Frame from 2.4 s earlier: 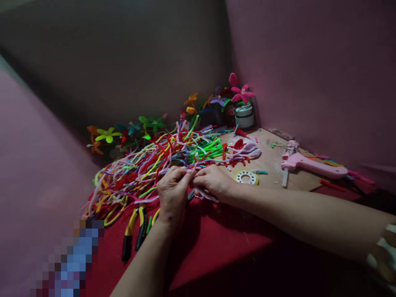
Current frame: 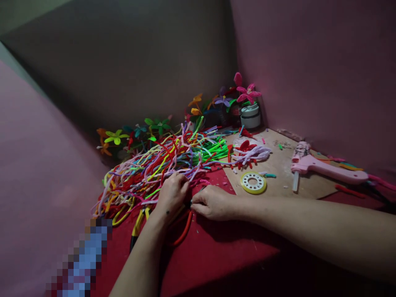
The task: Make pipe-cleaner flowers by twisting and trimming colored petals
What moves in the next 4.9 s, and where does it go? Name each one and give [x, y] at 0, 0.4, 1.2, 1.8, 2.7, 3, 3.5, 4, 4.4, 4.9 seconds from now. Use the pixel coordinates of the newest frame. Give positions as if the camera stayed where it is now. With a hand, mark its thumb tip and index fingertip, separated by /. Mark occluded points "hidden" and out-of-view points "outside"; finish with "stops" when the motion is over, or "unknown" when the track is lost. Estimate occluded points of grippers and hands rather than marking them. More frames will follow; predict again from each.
lavender pipe cleaner: [189, 196] [196, 173] [201, 178] [195, 181] [194, 177] [197, 178] [195, 177] stops
left hand: [187, 181]/[188, 185] [194, 180]/[195, 182] [197, 186]/[198, 185] [201, 180]/[201, 176] [196, 179]/[198, 180] [197, 181]/[200, 183] [195, 177]/[198, 180] [196, 180]/[198, 181] [197, 181]/[197, 182] [201, 176]/[202, 183]
right hand: [195, 207]/[201, 214] [196, 171]/[191, 175] [206, 152]/[206, 153] [203, 160]/[200, 159] [200, 176]/[196, 178] [201, 178]/[200, 181] [200, 172]/[200, 173] [198, 173]/[203, 180] [201, 176]/[204, 178] [200, 168]/[203, 173]

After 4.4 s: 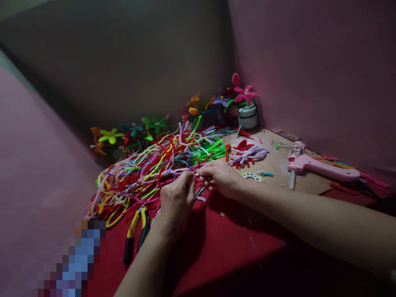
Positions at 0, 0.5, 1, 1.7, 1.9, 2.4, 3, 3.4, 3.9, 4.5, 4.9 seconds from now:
lavender pipe cleaner: [196, 175] [193, 174] [191, 176] [197, 177] [195, 176] [195, 187] [190, 194] [193, 188] [200, 188] [196, 183] [198, 185]
left hand: [195, 180]/[195, 181] [200, 175]/[200, 182] [199, 176]/[199, 186] [199, 179]/[200, 186] [198, 179]/[199, 186] [199, 180]/[199, 189] [202, 182]/[198, 191] [202, 183]/[201, 192] [206, 184]/[208, 191] [197, 180]/[201, 188] [201, 183]/[205, 192]
right hand: [199, 175]/[202, 177] [198, 167]/[202, 172] [193, 170]/[200, 176] [198, 161]/[206, 169] [193, 170]/[199, 177] [195, 171]/[200, 175] [199, 160]/[203, 168] [208, 149]/[207, 155] [211, 145]/[209, 149] [208, 149]/[204, 149] [207, 145]/[205, 145]

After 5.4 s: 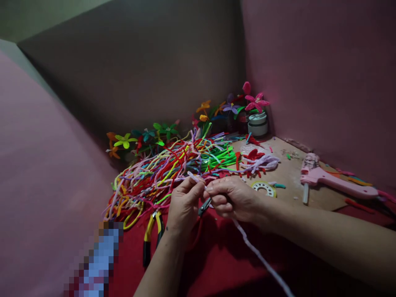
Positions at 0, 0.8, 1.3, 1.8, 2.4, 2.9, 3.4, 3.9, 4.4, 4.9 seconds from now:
lavender pipe cleaner: [232, 217] [232, 224] [231, 224] [229, 216] [227, 204] [209, 199] [206, 182] [205, 187] [201, 179] [200, 179]
left hand: [203, 183]/[203, 182] [201, 187]/[201, 193] [200, 189]/[199, 192] [203, 180]/[211, 181] [234, 193]/[234, 202] [215, 188]/[217, 196] [210, 192]/[208, 194] [207, 192]/[205, 186] [204, 194]/[200, 184] [206, 182]/[206, 185]
right hand: [207, 193]/[209, 195] [207, 195]/[212, 195] [206, 195]/[215, 195] [209, 179]/[209, 178] [224, 160]/[230, 161] [213, 170]/[211, 171] [209, 182]/[208, 187] [207, 196]/[212, 201] [209, 181]/[211, 187] [209, 180]/[210, 190]

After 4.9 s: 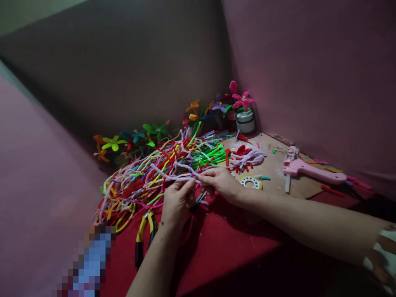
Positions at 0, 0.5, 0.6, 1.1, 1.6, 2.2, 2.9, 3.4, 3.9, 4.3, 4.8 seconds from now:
lavender pipe cleaner: [189, 177] [188, 177] [186, 178] [185, 182] [184, 181] [179, 180] [181, 180] [183, 182] [181, 187] [184, 182] [180, 184]
left hand: [195, 179]/[195, 182] [196, 179]/[195, 178] [195, 177]/[195, 178] [190, 177]/[186, 189] [189, 177]/[187, 184] [189, 178]/[185, 188] [196, 182]/[194, 189] [191, 179]/[191, 184] [172, 175]/[173, 179] [177, 176]/[180, 176] [192, 182]/[190, 190]
right hand: [197, 177]/[199, 186] [197, 181]/[195, 186] [197, 182]/[195, 186] [194, 195]/[200, 201] [197, 192]/[194, 191] [193, 192]/[195, 198] [194, 193]/[201, 199] [194, 192]/[197, 196] [195, 200]/[199, 202] stops

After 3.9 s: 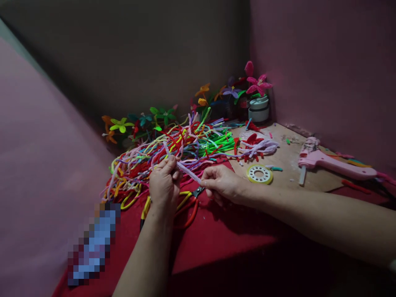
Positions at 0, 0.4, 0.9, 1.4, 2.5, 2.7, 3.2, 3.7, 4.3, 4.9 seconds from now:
lavender pipe cleaner: [186, 170] [189, 165] [185, 166] [191, 168] [188, 164] [191, 163] [192, 164] [198, 163] [201, 169] [200, 171]
left hand: [177, 157]/[178, 161] [183, 157]/[186, 160] [198, 165]/[196, 173] [201, 167]/[198, 176] [198, 165]/[195, 174] [201, 167]/[199, 175] [201, 168]/[200, 177] [200, 169]/[201, 168] [199, 176]/[205, 176] [201, 171]/[199, 176]
right hand: [199, 184]/[204, 186] [200, 178]/[206, 182] [201, 181]/[204, 184] [202, 181]/[209, 188] [201, 182]/[204, 186] [199, 179]/[204, 184] [201, 176]/[207, 179] [204, 173]/[208, 175] [207, 176]/[209, 177] [209, 171]/[209, 177]

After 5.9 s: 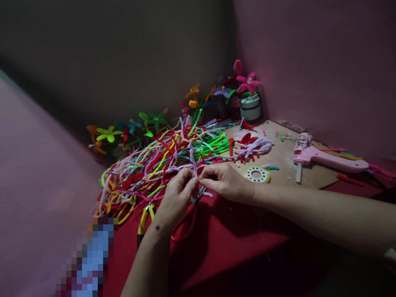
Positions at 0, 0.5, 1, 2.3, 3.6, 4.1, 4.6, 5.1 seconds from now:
lavender pipe cleaner: [196, 173] [201, 171] [197, 179] [194, 193] [205, 189] [198, 181] [201, 181] [204, 185]
right hand: [202, 182]/[203, 187] [202, 180]/[206, 184] [204, 181]/[199, 183] [206, 186]/[205, 190] [202, 180]/[207, 187] [195, 189]/[205, 197] [199, 187]/[206, 195] [202, 179]/[208, 192]

